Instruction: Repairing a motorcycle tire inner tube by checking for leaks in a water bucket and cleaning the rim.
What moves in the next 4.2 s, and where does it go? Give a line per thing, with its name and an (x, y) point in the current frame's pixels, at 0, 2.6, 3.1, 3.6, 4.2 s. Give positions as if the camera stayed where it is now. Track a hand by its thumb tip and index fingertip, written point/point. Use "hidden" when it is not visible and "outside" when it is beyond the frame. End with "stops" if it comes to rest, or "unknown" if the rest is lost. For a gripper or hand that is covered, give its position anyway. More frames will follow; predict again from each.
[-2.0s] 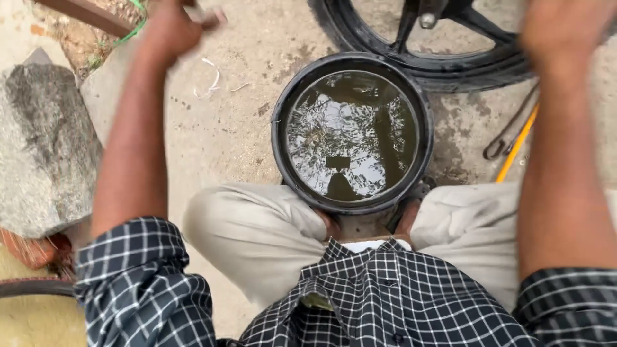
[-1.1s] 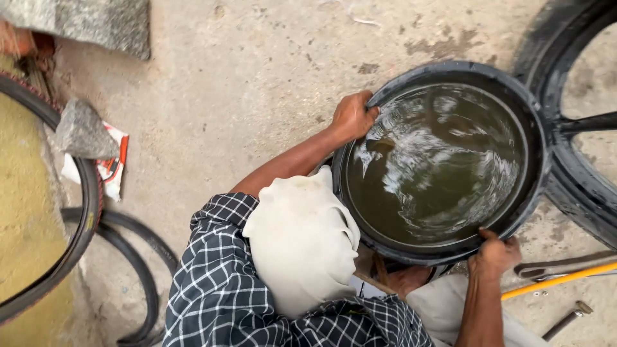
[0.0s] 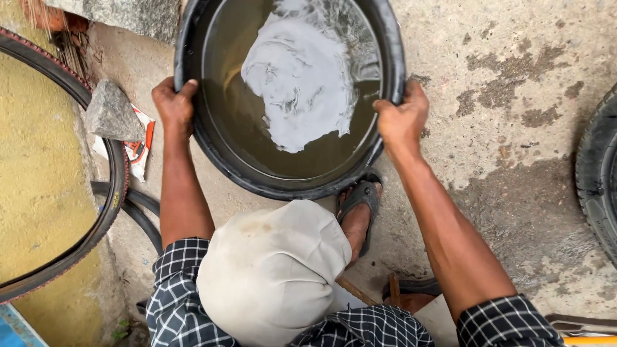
black round water basin: (289, 85) (353, 51) stops
right hand: (384, 104)/(393, 86) outside unknown

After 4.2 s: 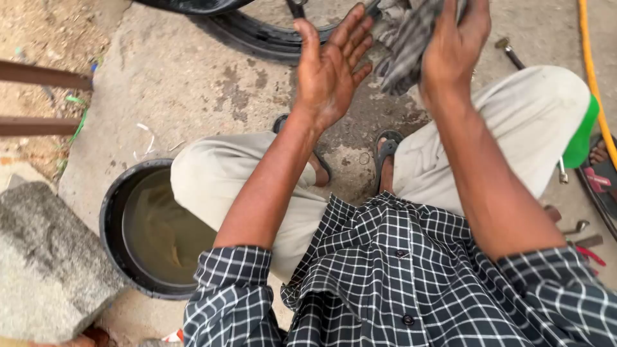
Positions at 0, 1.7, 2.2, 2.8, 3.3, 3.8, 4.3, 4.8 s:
grey checked rag: (410, 43) (393, 13) (401, 36) (381, 126) (370, 178) (386, 124) (391, 91) (373, 85)
black motorcycle wheel with tire: (280, 24) (280, 24) (280, 24) (280, 24) (280, 24) (280, 24) (349, 39) (377, 56)
left hand: (303, 29)/(374, 12) (415, 56)/outside (372, 28)/outside outside outside (274, 4)/(263, 8) (301, 70)/(291, 56) (310, 78)/(308, 54)
right hand: (420, 1)/outside outside (392, 52)/(377, 44) (375, 227)/(374, 228) (362, 184)/(361, 183) (374, 121)/(368, 98) (380, 84)/(366, 56) (365, 88)/(354, 51)

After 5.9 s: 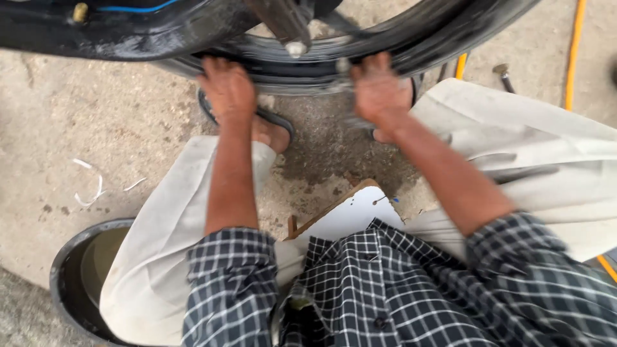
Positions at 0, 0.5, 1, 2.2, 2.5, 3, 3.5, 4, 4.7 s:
grey checked rag: (359, 96) (383, 123) (432, 98) (416, 71) (421, 78) (387, 49) (384, 58) (364, 73) (379, 66)
black motorcycle wheel with tire: (347, 43) (352, 35) (347, 36) (332, 53) (329, 57) (323, 59) (320, 58) (329, 55) (342, 53)
left hand: (244, 79)/(241, 76) (299, 94)/(293, 73) (344, 108)/(332, 71) (353, 97)/(342, 64) (358, 115)/(344, 84) (353, 117)/(344, 90) (345, 120)/(339, 91) (349, 125)/(337, 84) (297, 110)/(295, 95)
right hand: (366, 93)/(363, 72) (386, 126)/(368, 106) (428, 73)/(432, 58) (441, 65)/(426, 35) (438, 84)/(424, 49) (395, 80)/(390, 46) (398, 79)/(397, 55) (379, 111)/(392, 88) (380, 103)/(385, 77)

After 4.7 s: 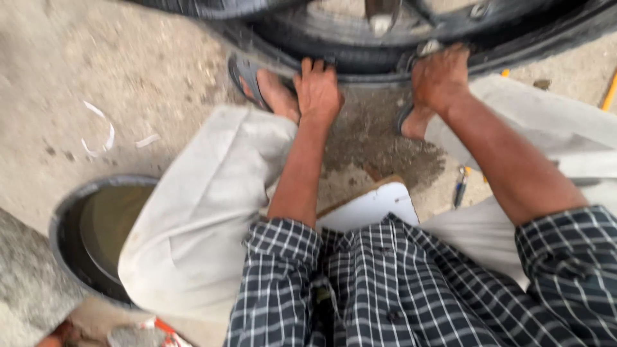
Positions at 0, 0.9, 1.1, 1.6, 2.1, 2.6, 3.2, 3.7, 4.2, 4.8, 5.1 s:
grey checked rag: (424, 54) (391, 54) (357, 57) (455, 45) (368, 60) (435, 51) (334, 55) (432, 55) (358, 50) (413, 56) (395, 57)
black motorcycle wheel with tire: (405, 37) (389, 36) (402, 31) (399, 38) (398, 41) (395, 38) (385, 44) (390, 45) (386, 41) (384, 45) (383, 48)
left hand: (329, 89)/(329, 72) (333, 89)/(336, 72) (337, 93)/(334, 63) (309, 59)/(309, 49) (322, 81)/(322, 76) (293, 58)/(291, 49) (305, 79)/(304, 76) (294, 64)/(296, 52) (298, 75)/(299, 70) (313, 81)/(313, 77) (318, 95)/(319, 85)
right hand: (417, 95)/(428, 68) (375, 94)/(381, 86) (366, 97)/(366, 75) (434, 86)/(448, 87) (367, 95)/(370, 91) (415, 76)/(421, 86) (344, 96)/(345, 78) (412, 74)/(426, 90) (356, 86)/(358, 82) (393, 87)/(402, 91) (380, 86)/(382, 88)

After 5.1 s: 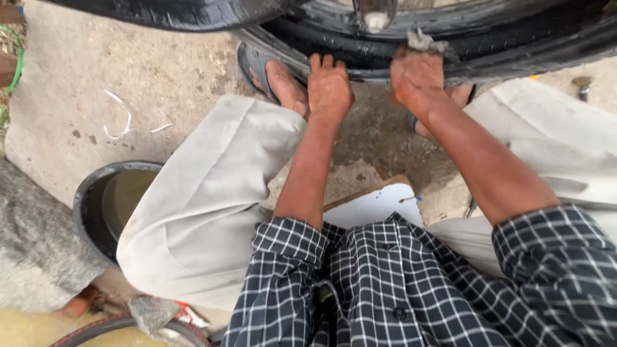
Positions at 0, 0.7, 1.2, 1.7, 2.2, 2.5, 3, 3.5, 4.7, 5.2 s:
grey checked rag: (426, 44) (409, 46) (362, 53) (383, 49) (438, 47) (430, 47) (403, 53) (374, 50) (387, 54) (451, 42)
black motorcycle wheel with tire: (415, 34) (420, 30) (422, 32) (424, 28) (416, 27) (412, 28) (429, 31) (423, 33) (419, 35) (422, 23)
left hand: (341, 82)/(343, 72) (345, 80)/(348, 69) (345, 85)/(350, 65) (355, 88)/(354, 63) (349, 83)/(356, 64) (351, 84)/(357, 64) (350, 95)/(351, 66) (350, 90)/(350, 56) (306, 51)/(305, 38) (332, 66)/(333, 59)
right hand: (408, 76)/(410, 77) (396, 76)/(390, 51) (363, 66)/(362, 61) (377, 86)/(370, 45) (447, 65)/(475, 59) (435, 70)/(446, 33) (397, 71)/(400, 81) (387, 82)/(383, 78) (377, 73)/(374, 52) (430, 68)/(439, 75)

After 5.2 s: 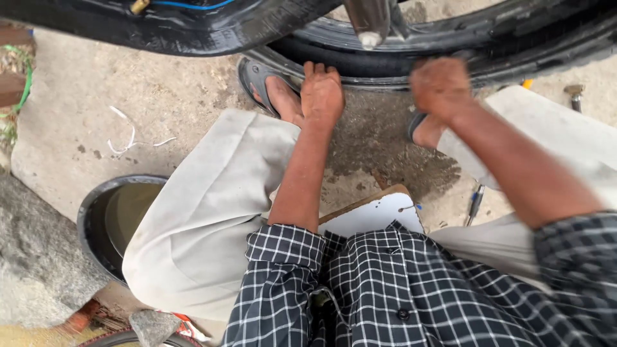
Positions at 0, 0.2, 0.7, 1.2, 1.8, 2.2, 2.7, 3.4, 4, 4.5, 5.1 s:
grey checked rag: (443, 58) (346, 64) (459, 63) (381, 73) (348, 68) (424, 77) (428, 70) (415, 77) (355, 80) (488, 65) (386, 82)
black motorcycle wheel with tire: (415, 40) (411, 48) (416, 48) (419, 53) (424, 55) (422, 58) (414, 56) (416, 64) (408, 65) (419, 58) (420, 62)
left hand: (329, 82)/(331, 75) (331, 87)/(331, 79) (308, 67)/(306, 61) (320, 88)/(323, 81) (337, 100)/(334, 85) (297, 65)/(294, 54) (324, 93)/(324, 92) (304, 75)/(302, 63) (318, 91)/(317, 88) (331, 92)/(332, 78) (323, 90)/(327, 72)
right hand: (425, 83)/(433, 89) (350, 81)/(350, 60) (442, 85)/(453, 82) (398, 89)/(402, 98) (358, 96)/(353, 59) (413, 97)/(416, 100) (408, 119)/(414, 103) (398, 99)/(401, 100) (338, 107)/(340, 80) (448, 102)/(459, 94) (380, 97)/(377, 88)

